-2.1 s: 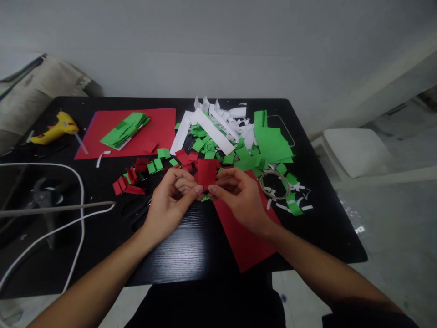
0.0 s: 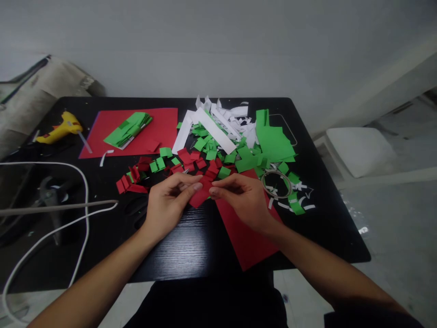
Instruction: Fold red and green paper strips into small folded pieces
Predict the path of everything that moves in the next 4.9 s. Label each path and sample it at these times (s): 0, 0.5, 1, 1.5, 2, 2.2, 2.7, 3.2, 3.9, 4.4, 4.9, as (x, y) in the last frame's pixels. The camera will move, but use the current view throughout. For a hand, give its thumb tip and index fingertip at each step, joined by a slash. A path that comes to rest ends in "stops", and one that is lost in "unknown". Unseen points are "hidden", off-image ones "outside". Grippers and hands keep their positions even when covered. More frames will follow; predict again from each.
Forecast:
folded red paper strip: (201, 192) (204, 192) (203, 196) (202, 198) (203, 201) (202, 200) (201, 203) (201, 199) (210, 191) stops
left hand: (203, 184)/(201, 180) (207, 185)/(204, 178) (202, 185)/(205, 185) (202, 185)/(206, 185) (201, 188)/(203, 191) (203, 186)/(205, 186) (203, 188)/(203, 196) (201, 184)/(200, 191) (200, 182)/(204, 176) stops
right hand: (208, 191)/(213, 186) (209, 188)/(215, 187) (207, 190)/(212, 189) (208, 188)/(208, 188) (208, 191)/(207, 193) (209, 190)/(209, 193) (206, 194)/(206, 198) (206, 192)/(207, 195) (212, 183)/(212, 175) (219, 181)/(210, 181) (217, 185)/(209, 181)

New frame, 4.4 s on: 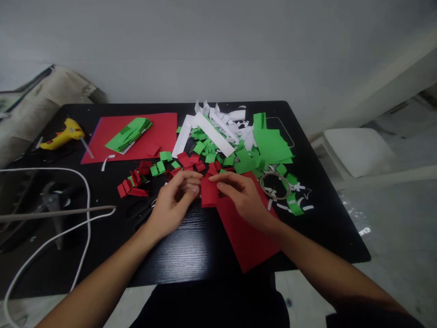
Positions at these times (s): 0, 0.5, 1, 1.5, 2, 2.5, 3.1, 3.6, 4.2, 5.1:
left hand: (199, 186)/(202, 178) (200, 189)/(203, 180) (204, 191)/(203, 187) (204, 187)/(201, 186) (204, 190)/(201, 191) (203, 186)/(197, 190) (204, 187)/(195, 191) (207, 186)/(198, 186) (200, 182)/(203, 191) (201, 195)/(202, 181)
right hand: (218, 184)/(210, 183) (216, 187)/(209, 184) (211, 183)/(211, 186) (210, 189)/(213, 185) (207, 192)/(210, 186) (208, 190)/(214, 190) (208, 190)/(219, 190) (210, 190)/(210, 190) (211, 189)/(210, 187) (211, 191)/(212, 185)

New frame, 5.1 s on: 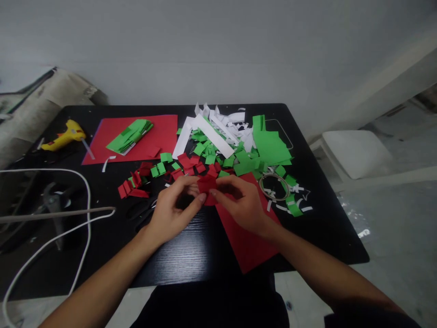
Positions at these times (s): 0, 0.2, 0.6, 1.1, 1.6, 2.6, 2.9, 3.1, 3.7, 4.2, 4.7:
folded red paper strip: (207, 190) (208, 196) (209, 198) (206, 194) (207, 195) (208, 196) (207, 195) (208, 196) (208, 197) stops
left hand: (201, 196)/(202, 183) (201, 193)/(204, 188) (197, 191)/(208, 192) (204, 193)/(202, 181) (204, 190)/(205, 187) (203, 192)/(204, 187) (203, 192)/(204, 188) (204, 192)/(205, 189) (204, 192)/(206, 189) (204, 195)/(205, 189) (205, 196)/(207, 193)

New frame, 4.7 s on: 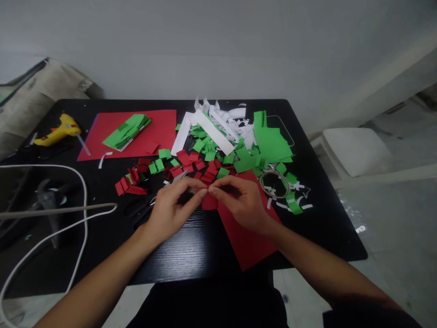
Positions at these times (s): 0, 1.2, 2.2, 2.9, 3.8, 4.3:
folded red paper strip: (209, 198) (208, 199) (207, 190) (205, 186) (204, 178) (204, 175)
left hand: (204, 193)/(207, 190) (202, 191)/(202, 193) (198, 183)/(200, 186) (211, 197)/(205, 176) (192, 179)/(195, 174) (191, 174)/(194, 174)
right hand: (210, 191)/(210, 190) (208, 191)/(208, 193) (212, 183)/(212, 187) (206, 192)/(200, 179) (214, 176)/(209, 170) (217, 172)/(213, 171)

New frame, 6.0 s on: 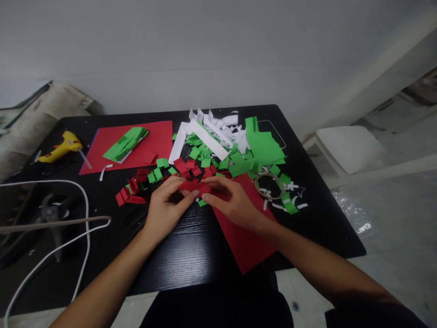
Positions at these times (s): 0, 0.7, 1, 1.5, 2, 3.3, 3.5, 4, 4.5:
folded red paper strip: (195, 189) (206, 199) (203, 197) (206, 197) (201, 198) (202, 194) (203, 192) stops
right hand: (203, 197)/(200, 184) (203, 193)/(205, 183) (202, 198)/(206, 184) (203, 194)/(207, 191) (204, 195)/(201, 189) (205, 195)/(205, 191) (204, 195)/(208, 190) (204, 193)/(205, 186) (204, 193)/(206, 187)

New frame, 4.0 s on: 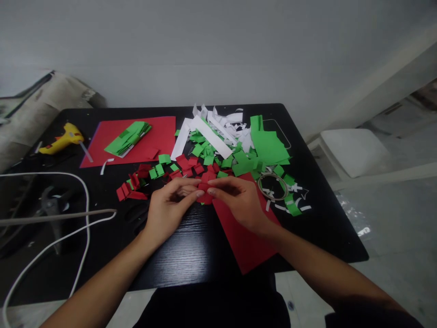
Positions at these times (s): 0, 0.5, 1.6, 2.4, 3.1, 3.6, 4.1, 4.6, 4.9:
left hand: (203, 192)/(200, 183) (203, 190)/(200, 187) (204, 195)/(204, 196) (202, 192)/(199, 191) (199, 190)/(200, 192) (203, 190)/(201, 190) (199, 187)/(198, 197) (198, 195)/(204, 190) (200, 197)/(203, 192)

